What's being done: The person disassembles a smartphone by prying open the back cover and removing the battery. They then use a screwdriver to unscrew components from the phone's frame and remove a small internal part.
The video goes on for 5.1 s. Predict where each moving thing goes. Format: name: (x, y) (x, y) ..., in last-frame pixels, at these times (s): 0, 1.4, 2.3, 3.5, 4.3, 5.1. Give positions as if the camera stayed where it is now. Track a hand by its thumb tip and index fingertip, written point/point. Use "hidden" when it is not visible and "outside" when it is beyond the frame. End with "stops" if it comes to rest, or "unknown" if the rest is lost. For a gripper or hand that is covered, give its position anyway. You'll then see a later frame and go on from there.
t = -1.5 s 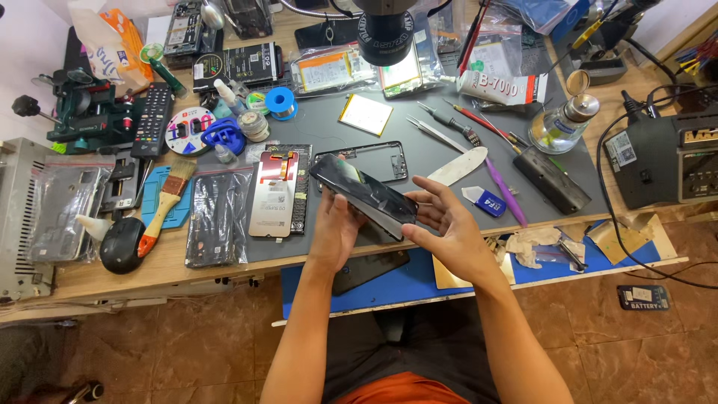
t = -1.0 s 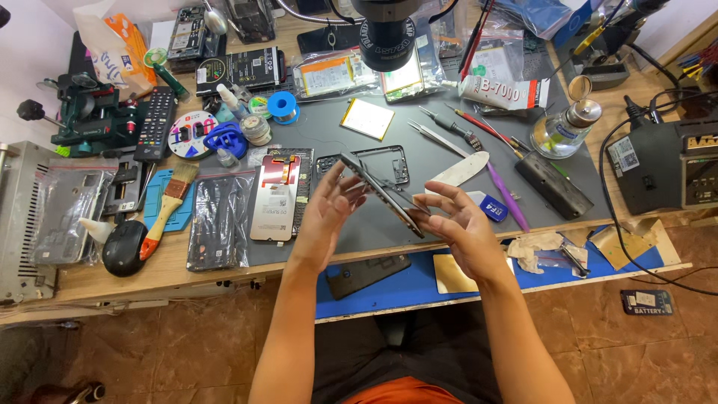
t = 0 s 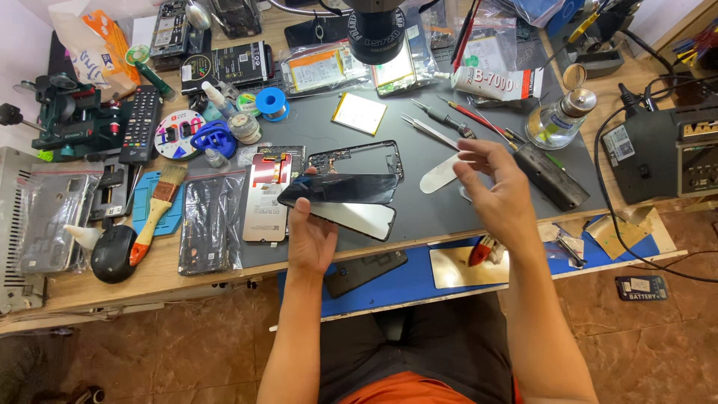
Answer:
black phone display panel with orange flex cable: (340, 189) (312, 211) (321, 209) (310, 208) (308, 213) (307, 206)
phone chassis with metal plate and black rim: (341, 213) (312, 221) stops
blue-handled metal pry blade: hidden (387, 226) (377, 231) (421, 201) (472, 176) (472, 176)
left hand: (301, 199)/(308, 168) (270, 195)/(312, 167) (276, 193)/(316, 171) (262, 194)/(308, 163) (268, 193)/(311, 165) (264, 198)/(306, 166)
right hand: (455, 168)/(459, 143) (384, 222)/(374, 216) (367, 237)/(363, 224) (413, 204)/(415, 195) (344, 254)/(343, 228) (389, 219)/(393, 184)

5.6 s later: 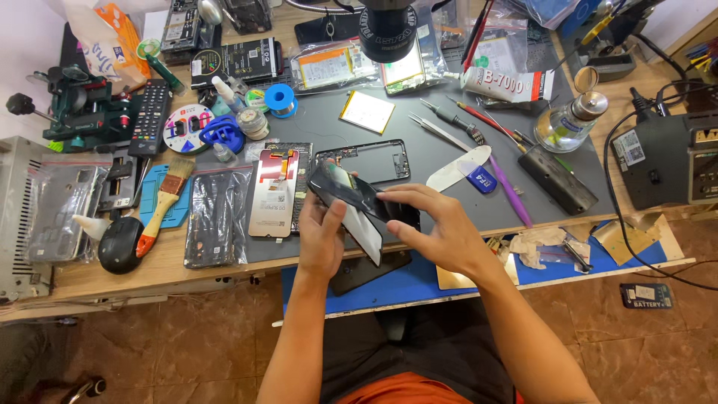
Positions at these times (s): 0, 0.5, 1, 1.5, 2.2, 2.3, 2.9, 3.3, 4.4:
black phone display panel with orange flex cable: (363, 195) (380, 193) (368, 189) (355, 184) (354, 182) (355, 183) (355, 185) (362, 187) (367, 191)
phone chassis with metal plate and black rim: (348, 218) (354, 216) (362, 182) (348, 175) (345, 174) (346, 175) (344, 176) (352, 177) (350, 180)
left hand: (341, 201)/(334, 169) (355, 207)/(330, 156) (386, 223)/(366, 145) (361, 214)/(357, 145) (353, 215)/(354, 145) (353, 217)/(354, 147) (351, 221)/(356, 149) (364, 225)/(364, 147) (373, 216)/(356, 149)
right hand: (387, 223)/(380, 197) (408, 225)/(400, 191) (374, 230)/(370, 159) (355, 233)/(354, 160) (352, 229)/(350, 155) (353, 229)/(351, 155) (362, 225)/(354, 153) (369, 226)/(359, 156) (359, 233)/(363, 170)

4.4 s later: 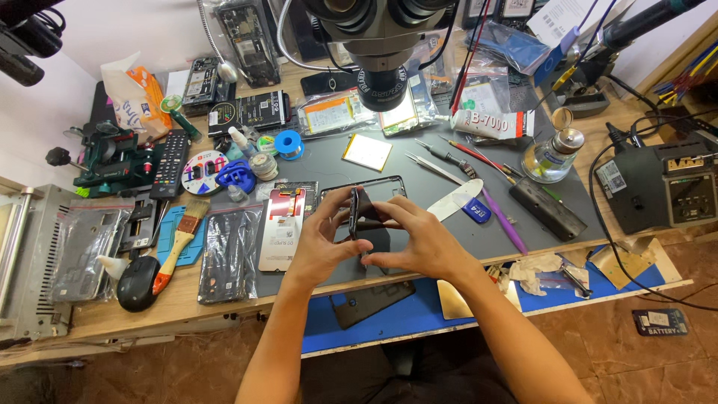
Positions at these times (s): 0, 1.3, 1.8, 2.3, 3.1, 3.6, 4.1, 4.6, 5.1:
black phone display panel with orange flex cable: (369, 224) (366, 231) (367, 238) (377, 245) (379, 254) (359, 245) (361, 249) (358, 248) (351, 247)
phone chassis with metal plate and black rim: (353, 214) (360, 228) (359, 227) (371, 238) (365, 261) (361, 265) (368, 275) (358, 281) (344, 271)
left hand: (376, 247)/(359, 186) (376, 269)/(374, 204) (366, 268)/(370, 204) (371, 283)/(383, 214) (388, 298)/(362, 224) (402, 281)/(356, 265) (396, 280)/(364, 277) (384, 269)/(355, 269) (378, 278)/(324, 260)
right hand: (363, 264)/(365, 205) (374, 235)/(362, 213) (368, 235)/(364, 221) (378, 250)/(392, 243) (401, 263)/(387, 217) (388, 276)/(383, 259) (397, 274)/(391, 253) (401, 278)/(386, 284) (433, 277)/(428, 273)

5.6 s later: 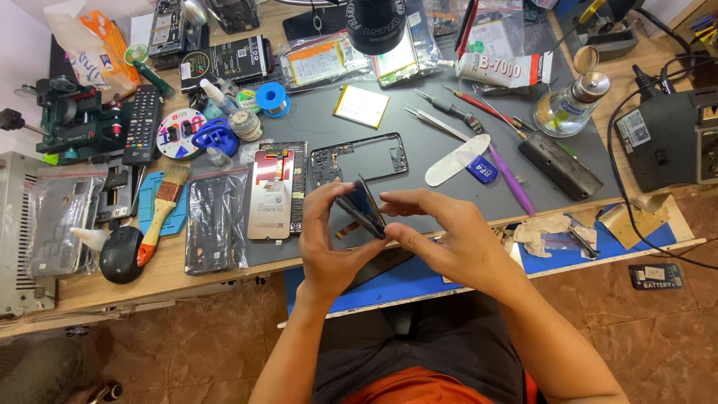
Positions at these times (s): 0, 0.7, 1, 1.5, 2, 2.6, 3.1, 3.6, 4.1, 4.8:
black phone display panel with orange flex cable: (370, 204) (368, 177) (367, 176) (369, 208) (360, 213) (354, 220) (361, 226) (361, 236) (372, 228) (378, 227)
phone chassis with metal plate and black rim: (358, 214) (357, 188) (356, 186) (339, 182) (363, 183) (352, 183) (361, 191) (350, 186) (363, 184) (385, 190)
left hand: (392, 231)/(338, 188) (389, 205)/(346, 155) (382, 204)/(344, 157) (351, 222)/(346, 148) (364, 211)/(377, 157) (342, 205)/(374, 158) (362, 238)/(389, 161) (347, 226)/(377, 153) (361, 228)/(388, 146) (363, 224)/(389, 181)
right hand: (390, 230)/(384, 200) (382, 197)/(374, 181) (376, 200)/(373, 179) (370, 210)/(348, 173) (364, 212)/(370, 197) (353, 224)/(364, 221) (369, 232)/(379, 225) (373, 240)/(380, 239) (385, 234)/(374, 214) (374, 234)/(372, 226)

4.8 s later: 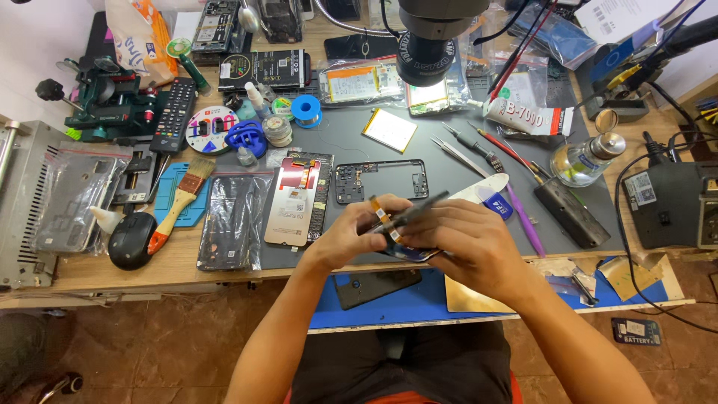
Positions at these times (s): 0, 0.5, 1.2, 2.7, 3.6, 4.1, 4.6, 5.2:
black phone display panel with orange flex cable: (408, 247) (397, 256) (384, 258) (404, 278) (388, 278) stops
phone chassis with metal plate and black rim: (411, 212) (396, 203) (362, 189) (378, 201) (346, 184) (340, 181) (333, 179) (334, 180)
left hand: (388, 242)/(413, 204) (373, 231)/(407, 204) (333, 202)/(390, 194) (359, 199)/(400, 208) (316, 188)/(383, 179) (307, 189)/(376, 175) (300, 185)/(369, 173) (300, 181)/(369, 172)
right hand: (405, 254)/(402, 245) (405, 258)/(396, 254) (402, 271)/(386, 269) (391, 267)/(386, 265) (394, 275)/(392, 271) (396, 276)/(388, 273) (391, 279)/(386, 276) (389, 283)/(386, 277)

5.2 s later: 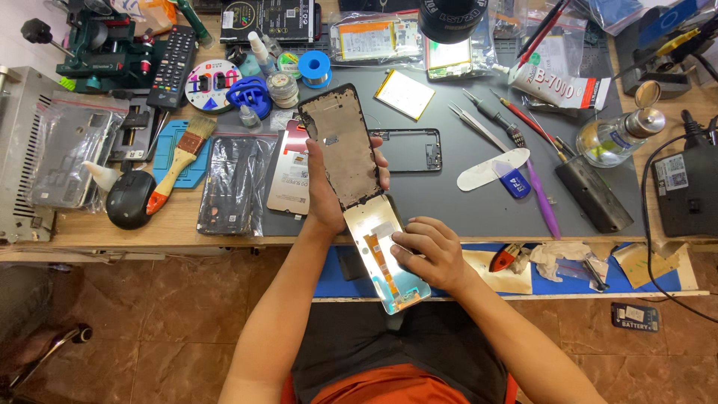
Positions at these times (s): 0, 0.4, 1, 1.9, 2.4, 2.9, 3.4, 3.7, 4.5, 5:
black phone display panel with orange flex cable: (387, 254) (393, 257) (399, 259) (411, 268) (429, 285) (564, 256) (516, 200) (532, 199) (528, 195) (418, 213)
phone chassis with metal plate and black rim: (341, 146) (351, 149) (357, 153) (349, 147) (346, 144) (346, 147) (392, 192) (391, 197) (402, 199) (371, 197)
left hand: (304, 145)/(379, 139) (314, 145)/(390, 144) (322, 146)/(397, 149) (316, 146)/(384, 137) (316, 146)/(371, 126) (314, 144)/(379, 138) (372, 156)/(407, 202) (394, 201)/(385, 208) (393, 209)/(399, 177) (357, 177)/(424, 162)
right hand: (394, 257)/(391, 251) (404, 256)/(396, 251) (406, 254)/(401, 251) (416, 263)/(413, 260) (438, 283)/(430, 274) (524, 254)/(549, 251) (539, 206)/(521, 206) (555, 210)/(530, 213) (530, 214)/(530, 204) (443, 225)/(427, 212)

